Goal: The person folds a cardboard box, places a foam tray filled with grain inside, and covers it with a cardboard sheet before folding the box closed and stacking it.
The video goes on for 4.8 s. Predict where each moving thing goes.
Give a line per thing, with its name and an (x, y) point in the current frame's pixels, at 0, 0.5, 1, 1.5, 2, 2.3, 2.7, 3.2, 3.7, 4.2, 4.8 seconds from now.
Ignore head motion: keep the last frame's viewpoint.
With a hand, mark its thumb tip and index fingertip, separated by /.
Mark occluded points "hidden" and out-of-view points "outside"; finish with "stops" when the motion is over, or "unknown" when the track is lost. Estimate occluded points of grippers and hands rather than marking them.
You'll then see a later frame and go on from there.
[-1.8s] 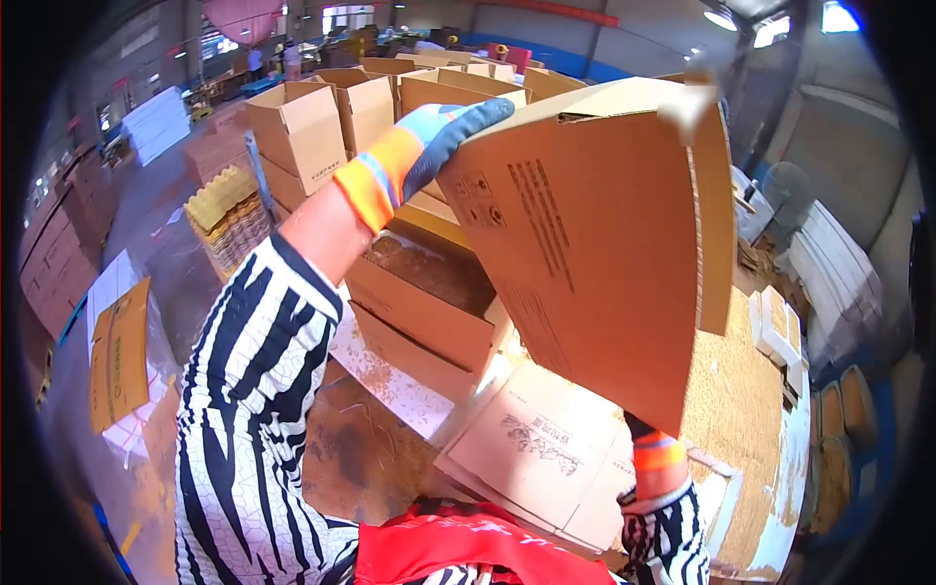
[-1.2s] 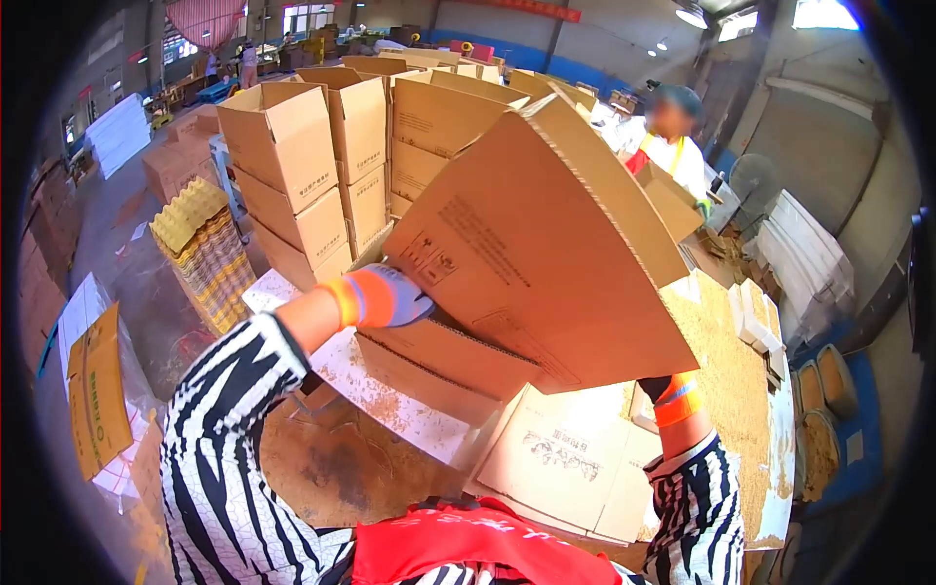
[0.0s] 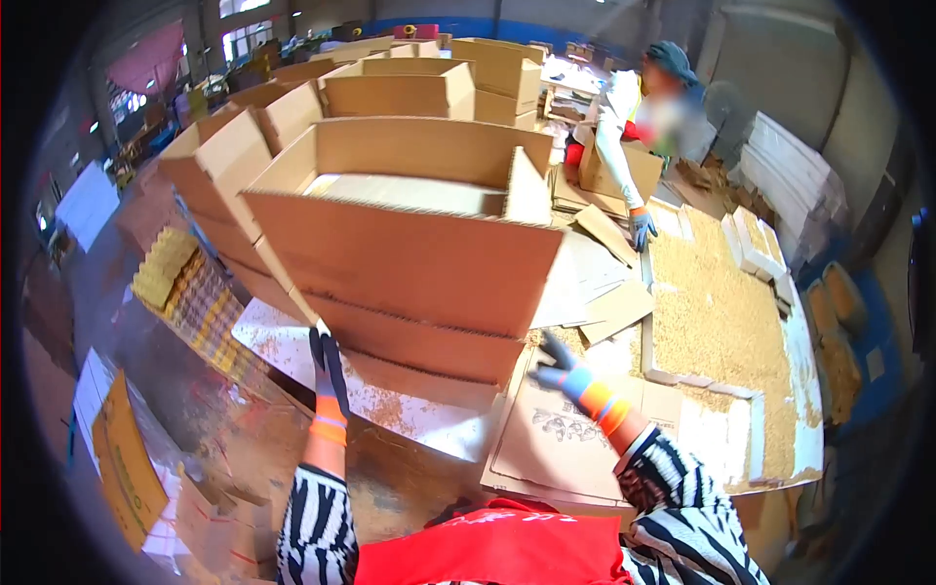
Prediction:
open brown cardboard box: (409, 234) (311, 274) (321, 212) (379, 183) (356, 204) (373, 179) (379, 153) (376, 147) (367, 139) stops
open brown cardboard box: (414, 339) (439, 351) (423, 295) (363, 263) (431, 303) (370, 270) (374, 239) (382, 234) (384, 220) stops
open brown cardboard box: (417, 383) (462, 377) (417, 341) (373, 305) (378, 311) (381, 315) (388, 288) (390, 286) (395, 278) stops
printed folding cardboard box: (578, 431) (578, 431) (578, 431) (578, 431) (578, 431) (578, 431) (578, 431) (578, 431) (578, 431) (587, 428) (631, 430)
left hand: (325, 342)/(313, 327) (303, 367)/(305, 354) (290, 310)/(301, 307) (323, 261)/(321, 261) (310, 267)/(308, 268) (321, 259)/(315, 261) (329, 244)/(316, 247) (334, 251)/(327, 256) (376, 303)/(369, 296) (512, 416)/(483, 402) (568, 443)/(537, 428)
right hand: (531, 370)/(547, 326) (444, 394)/(478, 348) (416, 345)/(450, 306) (416, 331)/(444, 301) (520, 325)/(532, 304) (415, 347)/(450, 303) (422, 305)/(441, 281) (424, 297)/(445, 262) (508, 386)/(519, 363) (653, 457)/(683, 437) (700, 457)/(708, 444)

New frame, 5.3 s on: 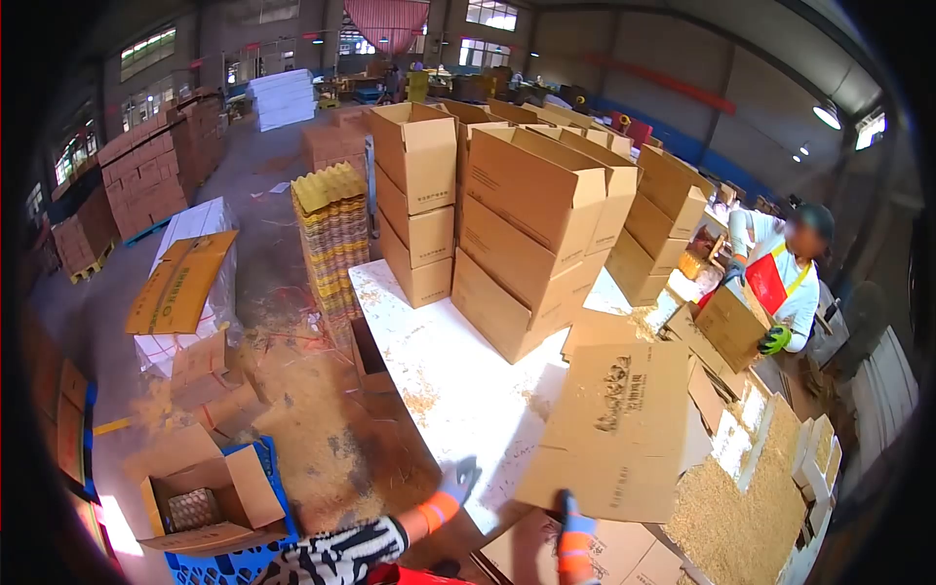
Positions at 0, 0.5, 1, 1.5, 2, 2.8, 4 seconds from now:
printed folding cardboard box: (614, 427) (637, 405) (701, 509) outside outside outside outside
left hand: (474, 473)/(473, 459) (506, 559)/(509, 528) (566, 547)/(562, 509) (644, 554)/(628, 519) (673, 571)/(729, 513) (658, 558)/(647, 531) (676, 566)/(653, 538)
right hand: (572, 491)/(581, 488) (610, 463)/(619, 466) outside outside/(679, 583) outside outside outside

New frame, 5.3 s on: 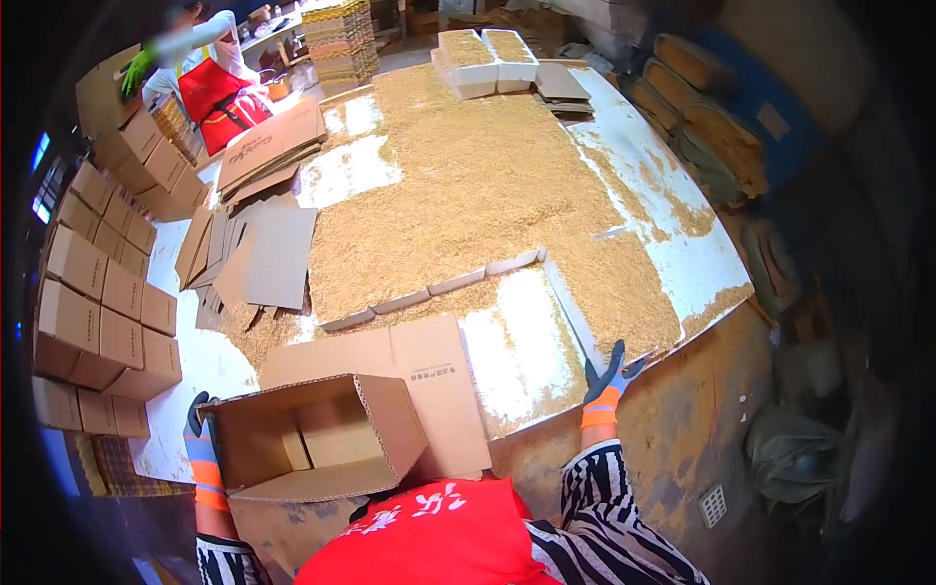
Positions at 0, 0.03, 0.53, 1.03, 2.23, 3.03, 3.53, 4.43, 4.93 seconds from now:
printed folding cardboard box: (310, 436) (310, 435) (315, 424) (290, 500) (314, 428) (314, 444) (300, 502) (280, 447) (260, 449)
grain-filled white foam tray: (592, 304) (590, 303) (470, 303) (301, 432) (325, 436) (325, 436) hidden hidden hidden
grain-filled white foam tray: (643, 292) (643, 292) (643, 292) (643, 292) (635, 292) (416, 340) (295, 443) stops
grey-and-brown cardboard sheet: (281, 257) (281, 257) (281, 257) (281, 257) (281, 257) (281, 257) (281, 257) (276, 260) (212, 195)
left hand: (207, 415)/(202, 394) (208, 415)/(203, 394) (223, 410)/(209, 387) (202, 426)/(199, 399) (200, 414)/(207, 394) (206, 410)/(213, 394) (201, 420)/(202, 398) (264, 459)/(263, 459) (245, 446)/(236, 435)
right hand: (618, 346)/(635, 349) (618, 347)/(636, 350) (589, 401)/(561, 366) (319, 492)/(333, 418) (652, 329)/(676, 341) (578, 376)/(555, 341) (349, 467)/(365, 425) (299, 308)/(309, 304) (244, 253)/(247, 242)

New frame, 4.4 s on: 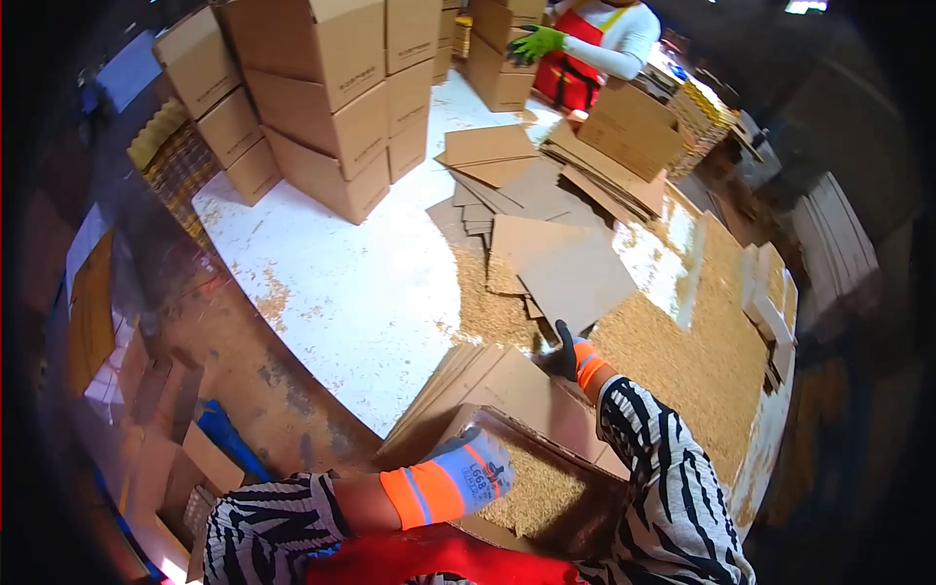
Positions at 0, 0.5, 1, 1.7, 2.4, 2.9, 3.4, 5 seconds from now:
printed folding cardboard box: (534, 490) (550, 498) (553, 508) (556, 511) (554, 502) (558, 504) (564, 504) (552, 504)
grey-and-brown cardboard sheet: (578, 281) (706, 270) (607, 480) (595, 476) (581, 469) (577, 459) (575, 464) (558, 523)
left hand: (487, 475)/(484, 472) (513, 471)/(519, 457) (492, 444)/(534, 410) (481, 444)/(532, 397) (473, 436)/(514, 387) (472, 440)/(521, 392) (491, 446)/(520, 431) (467, 448)/(485, 417)
right hand: (552, 333)/(551, 331) (706, 370)/(702, 353) (667, 542)/(668, 522) (668, 525)/(665, 508) (643, 495)/(641, 476) (638, 491)/(627, 478) (634, 483)/(629, 477) (574, 559)/(558, 538)

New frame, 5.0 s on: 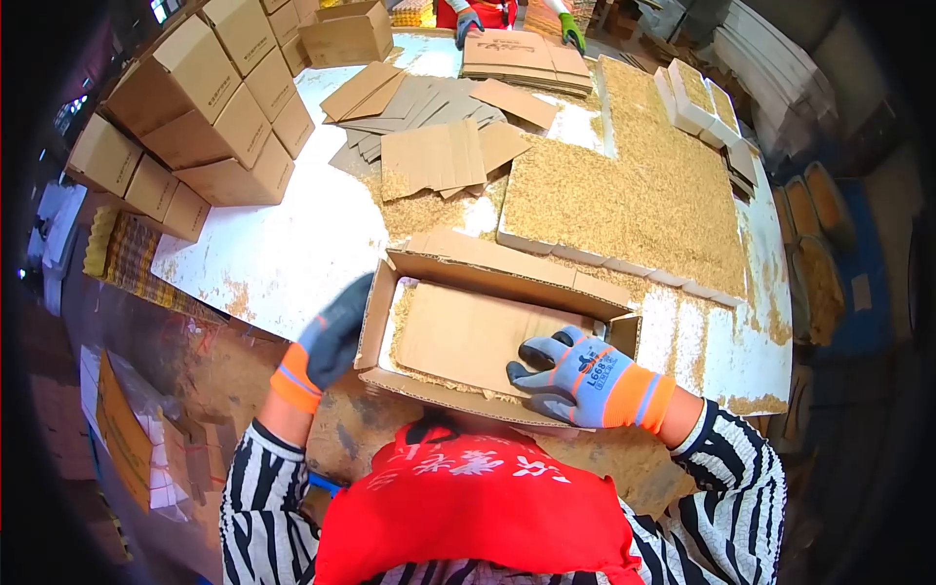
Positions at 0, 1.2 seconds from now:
printed folding cardboard box: (494, 336) (371, 266)
grey-and-brown cardboard sheet: (483, 339) (371, 266)
left hand: (364, 293)/(390, 272) (283, 274)/(297, 262)
right hand: (555, 397)/(520, 374) (443, 288)/(468, 243)

